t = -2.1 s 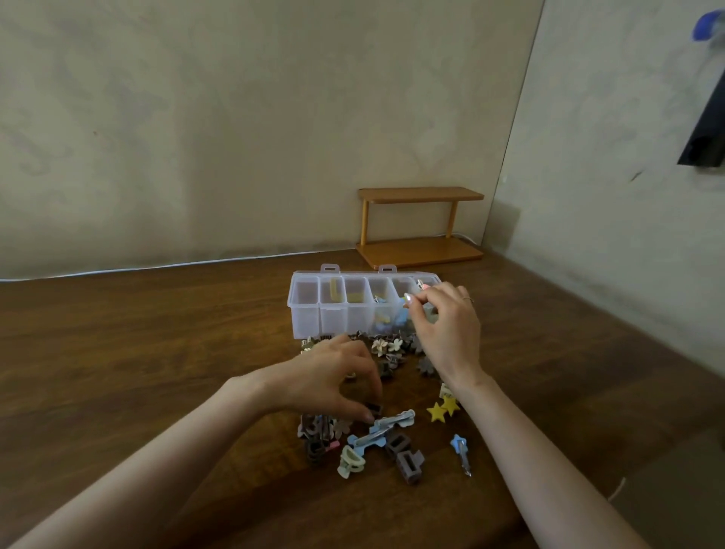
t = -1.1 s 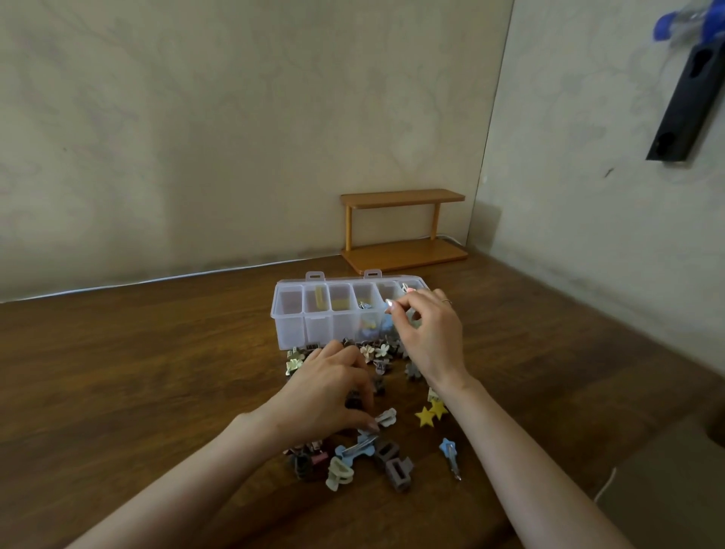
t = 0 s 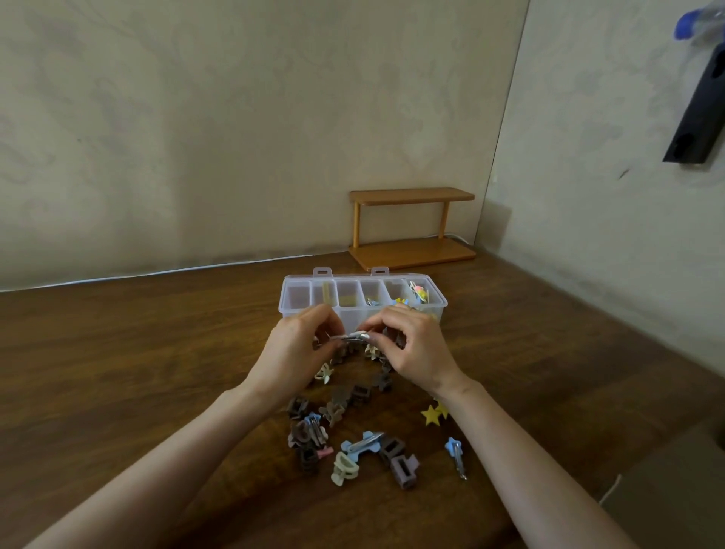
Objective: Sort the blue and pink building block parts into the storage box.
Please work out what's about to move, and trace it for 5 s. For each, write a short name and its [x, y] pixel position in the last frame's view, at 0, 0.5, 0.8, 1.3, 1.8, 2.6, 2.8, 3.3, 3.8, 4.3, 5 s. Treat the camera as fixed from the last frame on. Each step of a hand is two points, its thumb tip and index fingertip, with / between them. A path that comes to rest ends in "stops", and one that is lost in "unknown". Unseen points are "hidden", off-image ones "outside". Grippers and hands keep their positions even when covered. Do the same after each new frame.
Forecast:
pale blue long hair clip: [353, 336] [390, 289] hidden hidden hidden hidden hidden hidden hidden hidden hidden
light blue hair clip: [362, 445] [362, 445] [362, 445] [362, 445] [363, 437] [354, 346] [365, 337] [374, 284] hidden hidden hidden
left hand: [343, 342]/[345, 334] [331, 320]/[334, 305] [332, 319]/[339, 311] [366, 389]/[367, 378] [379, 438]/[380, 415] [354, 354]/[353, 325] [355, 344]/[351, 317] [331, 319]/[329, 302] [341, 328]/[344, 316] [352, 463]/[344, 425] [331, 447]/[324, 434]
right hand: [366, 329]/[361, 330] [405, 290]/[407, 293] [382, 292]/[384, 300] [392, 304]/[390, 309] [390, 323]/[387, 330] [362, 350]/[361, 340] [373, 335]/[373, 328] [378, 275]/[380, 276] [393, 287]/[392, 294] [374, 347]/[376, 355] [367, 362]/[366, 368]

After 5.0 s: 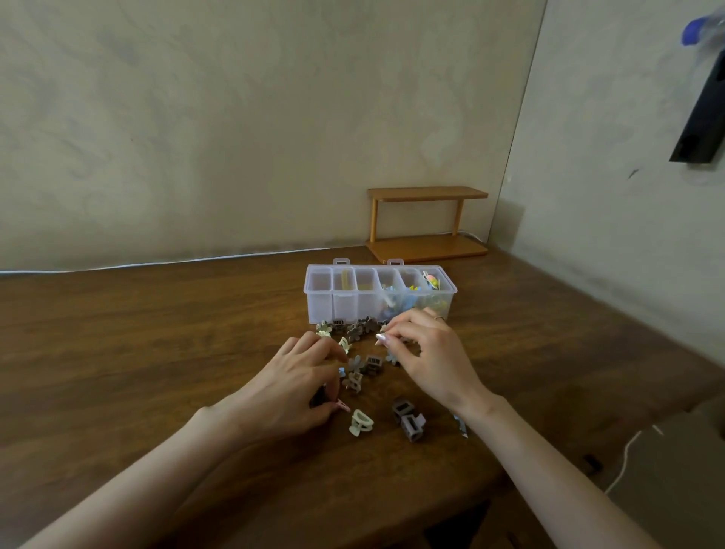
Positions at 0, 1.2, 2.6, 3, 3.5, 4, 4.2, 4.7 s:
pink hair clip: [342, 405] [396, 308] hidden [386, 287] hidden hidden hidden hidden
blue and silver hair clip: [335, 382] [335, 382] [348, 309] [403, 267] [387, 284] hidden hidden hidden
left hand: [349, 405]/[343, 395] [357, 350]/[344, 340] [340, 314]/[345, 303] [318, 300]/[320, 292] [318, 296]/[320, 288] [353, 322]/[357, 320] [366, 340]/[372, 335] [457, 396]/[469, 379]
right hand: [382, 336]/[381, 342] [396, 309]/[398, 310] [363, 312]/[362, 309] [417, 271]/[420, 277] [387, 275]/[387, 276] [422, 283]/[418, 284] [437, 306]/[434, 305] [454, 358]/[445, 354]

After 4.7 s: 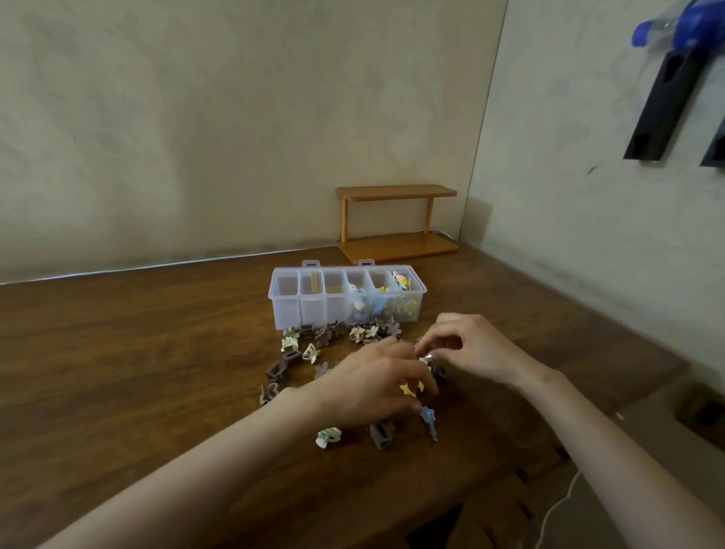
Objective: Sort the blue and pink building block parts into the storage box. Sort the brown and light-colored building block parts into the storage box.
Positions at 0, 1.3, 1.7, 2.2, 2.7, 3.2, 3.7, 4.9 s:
blue star hair clip: [429, 420] [357, 277] hidden hidden hidden hidden hidden hidden
yellow double-star hair clip: [411, 388] [382, 356] [375, 315] [360, 286] stops
cream square claw clip: [410, 363] [410, 363] [410, 363] [410, 363] [410, 363] [410, 363] [365, 361] [373, 353]
left hand: [426, 399]/[438, 381] [347, 268]/[359, 263] [313, 275]/[319, 268] [282, 310]/[289, 303] [290, 329]/[288, 320] [272, 404]/[286, 336] [312, 368]/[307, 317] [304, 330]/[298, 325]
right hand: [424, 359]/[414, 356] [389, 361]/[386, 350] [384, 321]/[382, 315] [368, 270]/[358, 281] [358, 274]/[348, 277] [435, 366]/[417, 321] [372, 346]/[367, 315] [396, 334]/[383, 319]

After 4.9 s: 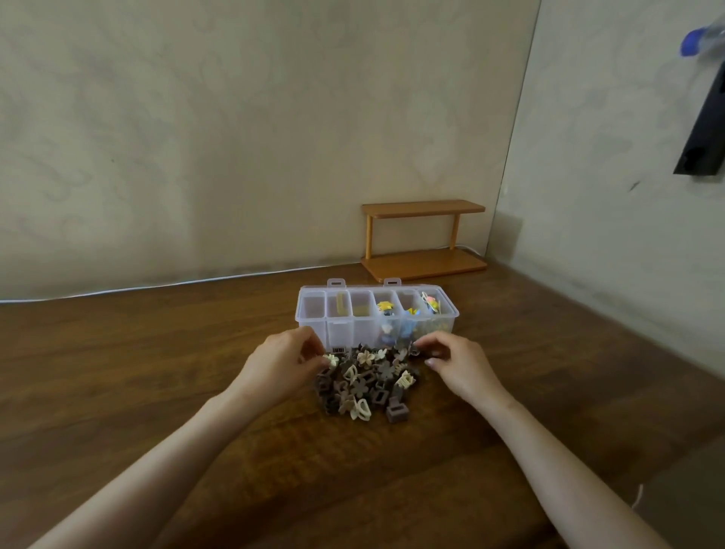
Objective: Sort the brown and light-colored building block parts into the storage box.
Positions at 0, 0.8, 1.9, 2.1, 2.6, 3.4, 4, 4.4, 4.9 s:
left hand: [332, 356]/[326, 350] [382, 413]/[382, 380] [347, 293]/[335, 283] [326, 325]/[313, 313] [315, 322]/[307, 323] [319, 320]/[305, 304] [321, 368]/[315, 369] [326, 358]/[317, 358] [313, 372]/[305, 378]
right hand: [427, 360]/[413, 343] [386, 421]/[391, 400] [390, 378]/[395, 365] [392, 356]/[399, 345] [371, 299]/[375, 286] [335, 342]/[336, 340] [329, 357]/[332, 353] [343, 352]/[347, 352] [357, 338]/[359, 340]

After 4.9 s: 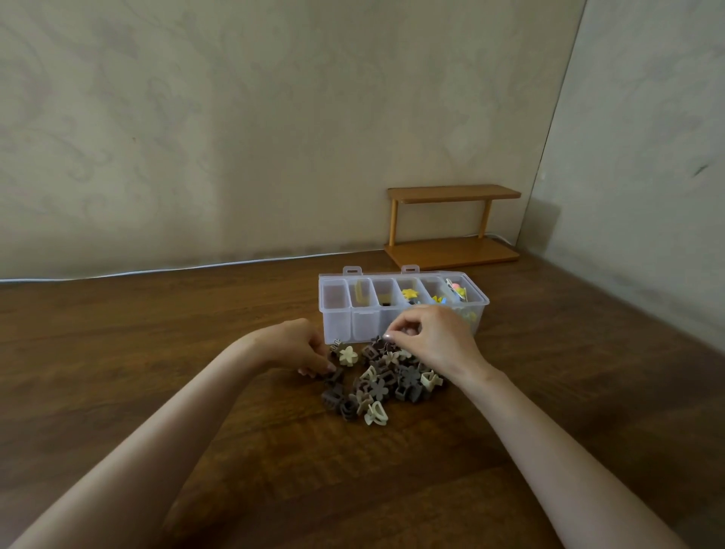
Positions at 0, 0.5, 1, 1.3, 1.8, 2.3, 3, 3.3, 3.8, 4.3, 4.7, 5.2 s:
brown flower claw clip: hidden [371, 353] [400, 282] hidden hidden hidden hidden hidden hidden hidden hidden hidden
dark brown claw clip: hidden hidden [352, 366] [361, 346] [371, 335] [412, 288] hidden hidden hidden hidden hidden hidden
gray-brown square claw clip: [332, 398] [332, 398] [332, 398] [332, 398] [332, 398] [337, 397] [348, 329] [367, 318] [406, 283] [385, 300] hidden hidden
left hand: [335, 365]/[328, 370] [348, 358]/[346, 361] [355, 355]/[348, 359] [361, 338]/[357, 345] [365, 326]/[363, 330] [336, 403]/[350, 380] [357, 340]/[361, 323] [364, 318]/[365, 302] [357, 324]/[363, 317] [356, 324]/[361, 320] [355, 347]/[358, 336] [392, 379]/[406, 372]
right hand: [383, 331]/[384, 333] [365, 352]/[370, 343] [403, 285]/[412, 279] [394, 291]/[393, 285] [370, 341]/[373, 328] [406, 292]/[412, 278] [381, 322]/[366, 314] [364, 328]/[364, 314] [410, 293]/[412, 282] [399, 278]/[400, 272] [398, 310]/[390, 306] [390, 326]/[386, 327]

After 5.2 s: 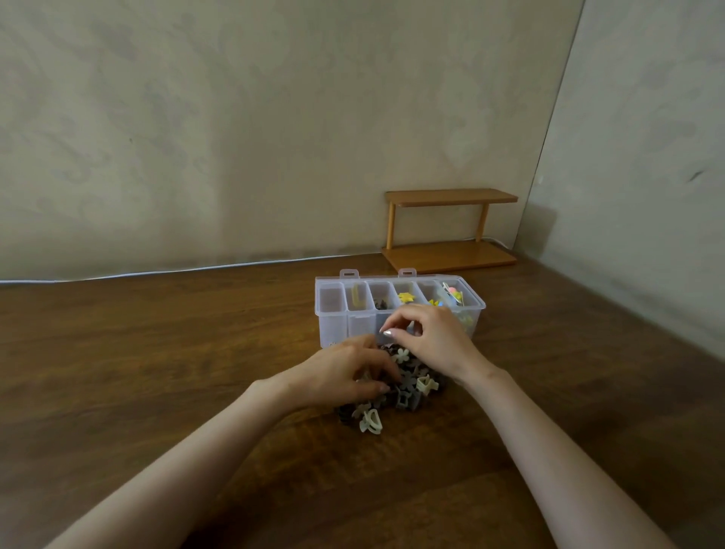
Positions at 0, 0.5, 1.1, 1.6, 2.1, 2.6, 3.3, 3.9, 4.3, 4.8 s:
bunch of brown and cream claw clips: [392, 384] [392, 384] [392, 384] [392, 384] [392, 384] [392, 384] [392, 384] [392, 384] [383, 376] [378, 378]
taupe claw clip: hidden [378, 382] [374, 333] [407, 286] [382, 305] hidden hidden hidden hidden hidden
left hand: [387, 383]/[401, 376] [394, 389]/[378, 363] [372, 342]/[374, 323] [368, 327]/[370, 321] [384, 358]/[389, 351] [405, 393]/[404, 373] [377, 368]/[376, 353] [347, 341]/[359, 351] [345, 385]/[358, 360] [346, 381]/[346, 375]
right hand: [386, 330]/[382, 331] [383, 332]/[380, 332] [384, 332]/[372, 316] [411, 295]/[412, 285] [417, 293]/[410, 285] [414, 298]/[405, 292] [420, 297]/[410, 291] [404, 329]/[387, 333] [413, 352]/[410, 346] [411, 330]/[408, 333]

